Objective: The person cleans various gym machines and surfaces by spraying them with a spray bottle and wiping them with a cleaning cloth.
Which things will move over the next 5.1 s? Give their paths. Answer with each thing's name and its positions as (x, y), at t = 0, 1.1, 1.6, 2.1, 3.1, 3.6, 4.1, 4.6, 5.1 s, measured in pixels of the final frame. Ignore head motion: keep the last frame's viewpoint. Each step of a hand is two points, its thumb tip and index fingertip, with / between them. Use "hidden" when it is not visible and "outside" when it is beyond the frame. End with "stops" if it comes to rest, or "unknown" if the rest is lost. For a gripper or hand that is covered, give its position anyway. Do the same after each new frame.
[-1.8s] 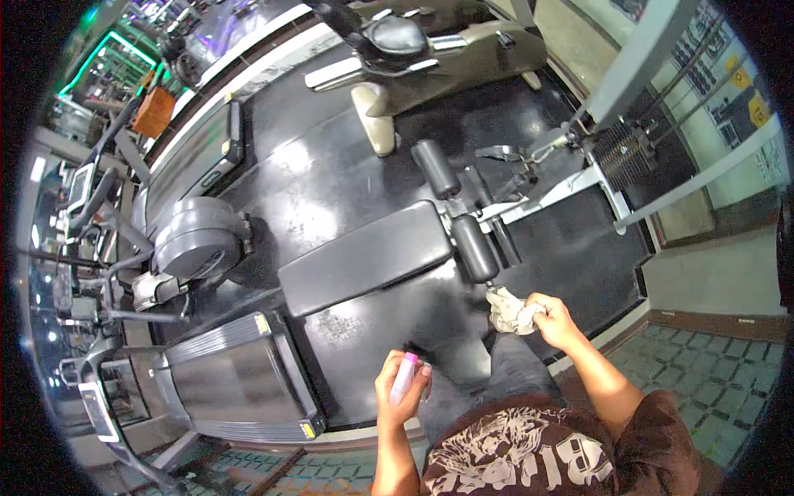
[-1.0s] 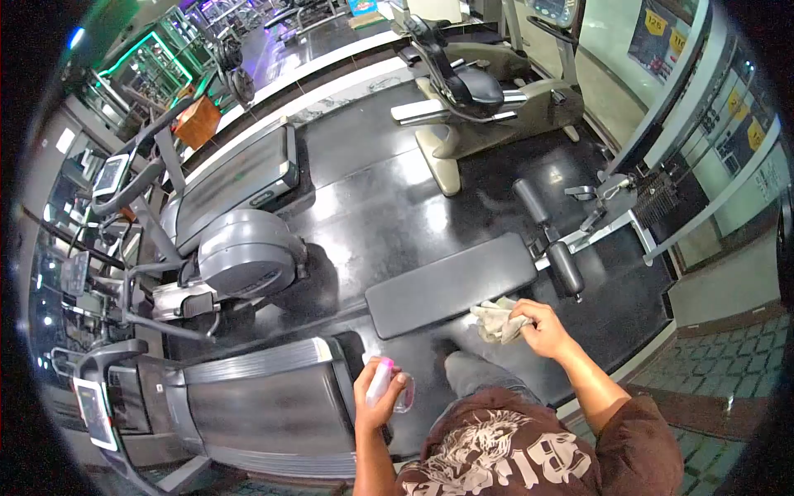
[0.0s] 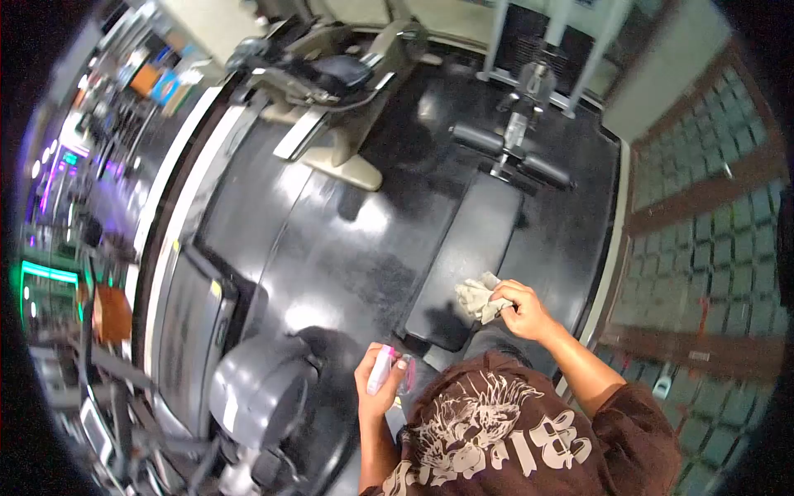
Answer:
clear spray bottle with pink nozzle: (386, 371) (250, 263) (243, 156) (276, 81) (349, 68) (406, 49) (446, 87) (453, 102) (431, 82)
beige cleaning cloth: (480, 299) (402, 258) (357, 163) (369, 147) (404, 146) (466, 95) (511, 107) (514, 116) (480, 100)
left hand: (405, 362)/(397, 360) (265, 266)/(263, 259) (254, 154)/(254, 154) (283, 85)/(284, 83) (356, 71)/(358, 72) (411, 53)/(410, 54) (452, 90)/(451, 92) (461, 105)/(455, 106) (441, 88)/(437, 86)
right hand: (506, 307)/(495, 300) (405, 265)/(417, 250) (368, 176)/(372, 153) (376, 143)/(396, 148) (418, 141)/(433, 151) (467, 96)/(476, 100) (507, 117)/(514, 103) (508, 125)/(510, 113) (480, 110)/(479, 101)

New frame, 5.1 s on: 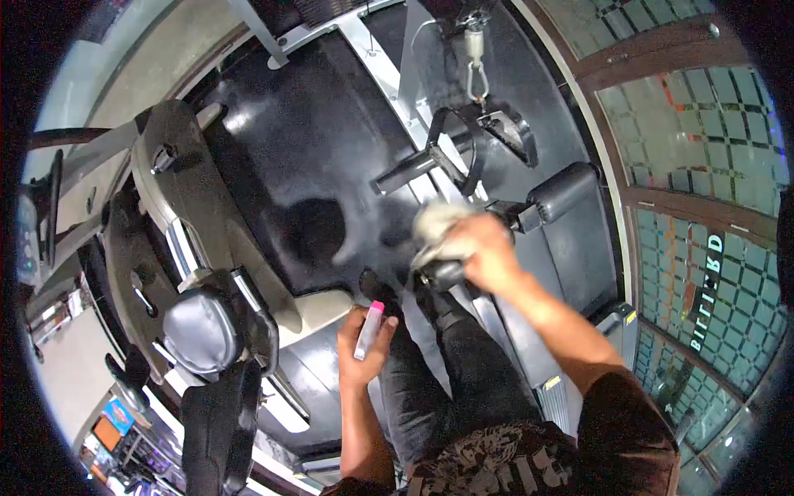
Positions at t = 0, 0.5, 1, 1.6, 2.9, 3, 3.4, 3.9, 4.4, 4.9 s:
clear spray bottle with pink nozzle: (368, 332) (351, 328) (339, 320) (328, 313) (347, 229) (352, 224) (349, 223) (324, 213) (312, 214) (313, 205)
beige cleaning cloth: (439, 233) (441, 281) (399, 323) (398, 324) (405, 140) (413, 141) (410, 157) (407, 155) (428, 162) (393, 157)
left hand: (391, 320)/(381, 325) (373, 321)/(363, 321) (360, 317)/(350, 315) (349, 311)/(340, 310) (360, 223)/(352, 227) (364, 217)/(356, 222) (362, 217)/(354, 215) (338, 207)/(331, 207) (327, 208)/(317, 206) (328, 200)/(321, 200)
right hand: (464, 257)/(449, 248) (462, 294)/(450, 282) (422, 342)/(403, 329) (420, 347)/(407, 327) (415, 155)/(408, 141) (420, 153)/(415, 136) (403, 177)/(403, 159) (404, 179)/(402, 158) (422, 177)/(430, 167) (397, 164)/(403, 152)

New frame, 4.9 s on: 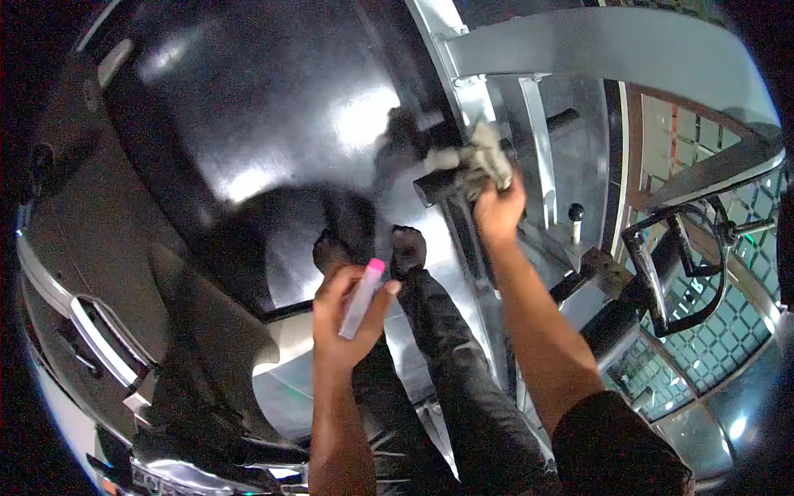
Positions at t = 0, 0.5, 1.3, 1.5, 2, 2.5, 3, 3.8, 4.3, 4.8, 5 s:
clear spray bottle with pink nozzle: (361, 299) (454, 259) (395, 316) (380, 316) (385, 329) (412, 319) (399, 328) (471, 374) outside (356, 408) (322, 379)
beige cleaning cloth: (478, 161) (554, 97) (515, 174) (492, 171) (515, 218) (520, 234) (518, 225) (453, 217) (615, 48) (576, 34) (485, 41)
left hand: (398, 288)/(379, 285) (481, 253)/(460, 250) (423, 310)/(405, 306) (411, 310)/(391, 306) (418, 319)/(396, 314) (445, 310)/(423, 304) (434, 323)/(415, 319) (546, 360)/(506, 346) (639, 469)/(613, 460) (434, 397)/(376, 384) (392, 361)/(337, 351)
right hand: (486, 178)/(497, 157) (551, 110)/(567, 87) (529, 207)/(526, 187) (501, 161)/(497, 150) (522, 241)/(525, 230) (523, 245)/(516, 227) (506, 263)/(502, 254) (467, 250)/(475, 241) (661, 148)/(638, 99) (575, 81)/(573, 51) (506, 69)/(503, 54)

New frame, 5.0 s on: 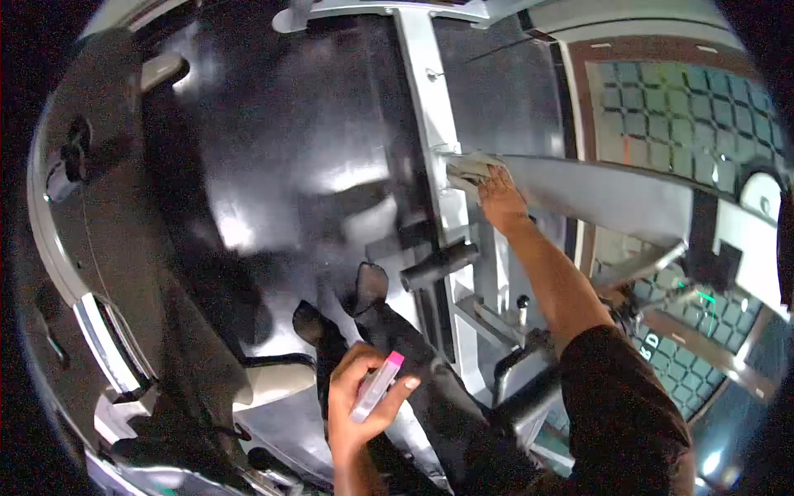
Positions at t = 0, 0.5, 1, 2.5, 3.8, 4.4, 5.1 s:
clear spray bottle with pink nozzle: (376, 387) (388, 355) (409, 479) hidden hidden hidden hidden
beige cleaning cloth: (473, 171) (437, 174) (510, 176) hidden hidden hidden hidden
left hand: (416, 376)/(388, 370) (418, 351)/(397, 340) (448, 460)/(425, 458) unknown
right hand: (484, 197)/(484, 182) (443, 190)/(446, 179) (512, 201)/(509, 185) unknown

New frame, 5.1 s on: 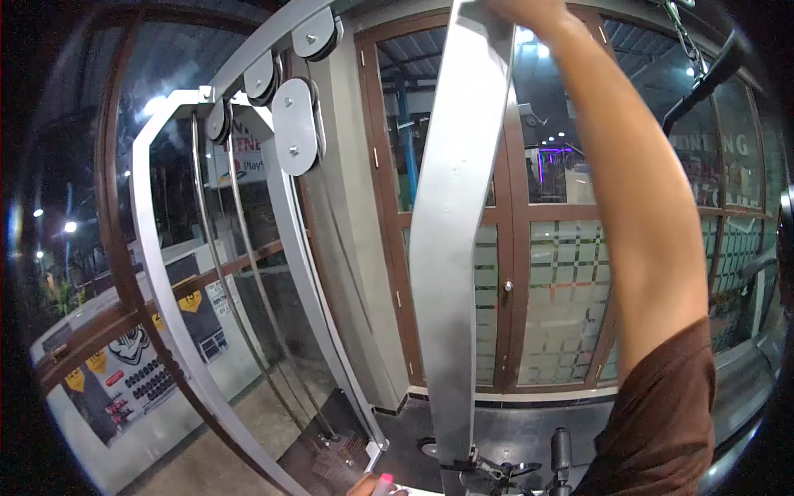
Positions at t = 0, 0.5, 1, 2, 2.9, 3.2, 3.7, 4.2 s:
clear spray bottle with pink nozzle: (385, 485) (375, 476) (382, 462) (371, 489) (373, 477) (356, 492) outside outside
beige cleaning cloth: (478, 10) (429, 321) (437, 263) (452, 122) (415, 341) (406, 383) (395, 224) (436, 445)
left hand: (398, 490)/(392, 481) (395, 477)/(383, 469) (394, 466)/(384, 458) (388, 479)/(374, 472) (392, 470)/(379, 469) (374, 485)/(363, 480) outside outside
right hand: (484, 1)/outside (448, 334)/(441, 321) (494, 47)/(478, 19) (445, 110)/(435, 92) (439, 97)/(430, 88) (429, 402)/(417, 390) (436, 232)/(424, 218) (453, 461)/(442, 453)

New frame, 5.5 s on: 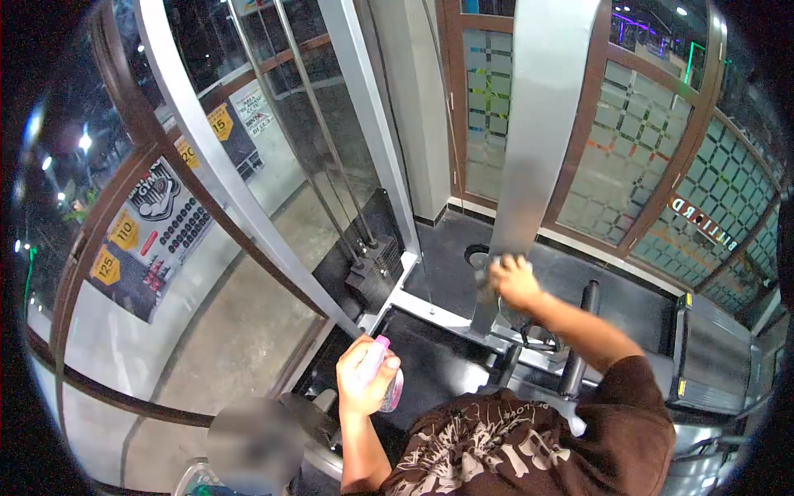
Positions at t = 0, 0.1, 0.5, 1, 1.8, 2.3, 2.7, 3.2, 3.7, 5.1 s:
clear spray bottle with pink nozzle: (377, 370) (380, 362) (390, 354) (375, 388) (472, 302) (524, 293) (540, 283) (559, 270) (538, 259) (252, 249)
beige cleaning cloth: (491, 274) (495, 197) (486, 212) (491, 265) outside (531, 141) (542, 145) (555, 150) hidden (498, 137)
left hand: (399, 358)/(389, 356) (402, 351)/(392, 349) (412, 346)/(403, 343) (397, 375)/(387, 375) (507, 290)/(484, 285) (556, 277)/(533, 272) unknown
right hand: (497, 287)/(494, 277) (516, 208)/(504, 187) (504, 235)/(499, 220) (507, 285)/(505, 281) (568, 6)/outside (543, 168)/(537, 155) unknown

